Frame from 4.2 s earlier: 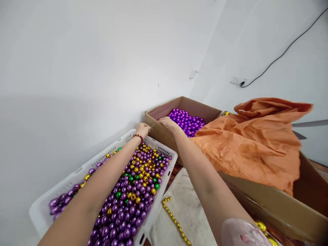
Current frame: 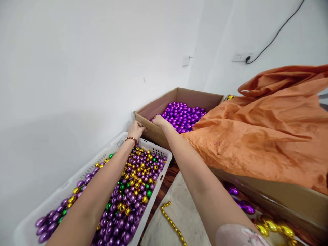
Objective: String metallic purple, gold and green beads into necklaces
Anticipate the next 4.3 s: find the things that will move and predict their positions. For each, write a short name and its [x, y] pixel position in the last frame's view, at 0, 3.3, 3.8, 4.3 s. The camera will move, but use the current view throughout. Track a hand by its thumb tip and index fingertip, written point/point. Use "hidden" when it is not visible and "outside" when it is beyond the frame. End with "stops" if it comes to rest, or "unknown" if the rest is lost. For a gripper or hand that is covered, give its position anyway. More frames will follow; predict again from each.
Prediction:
left hand: [144, 128]/[142, 126] [119, 134]/[120, 131] [122, 100]/[121, 93] [122, 144]/[124, 140]

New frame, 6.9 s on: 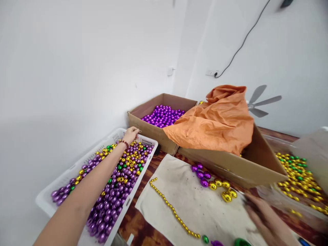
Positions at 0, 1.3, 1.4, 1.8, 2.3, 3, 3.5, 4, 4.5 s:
left hand: [139, 130]/[138, 132] [134, 125]/[135, 127] [134, 124]/[135, 127] [135, 124]/[135, 127] [135, 124]/[136, 127] [135, 124]/[137, 126] stops

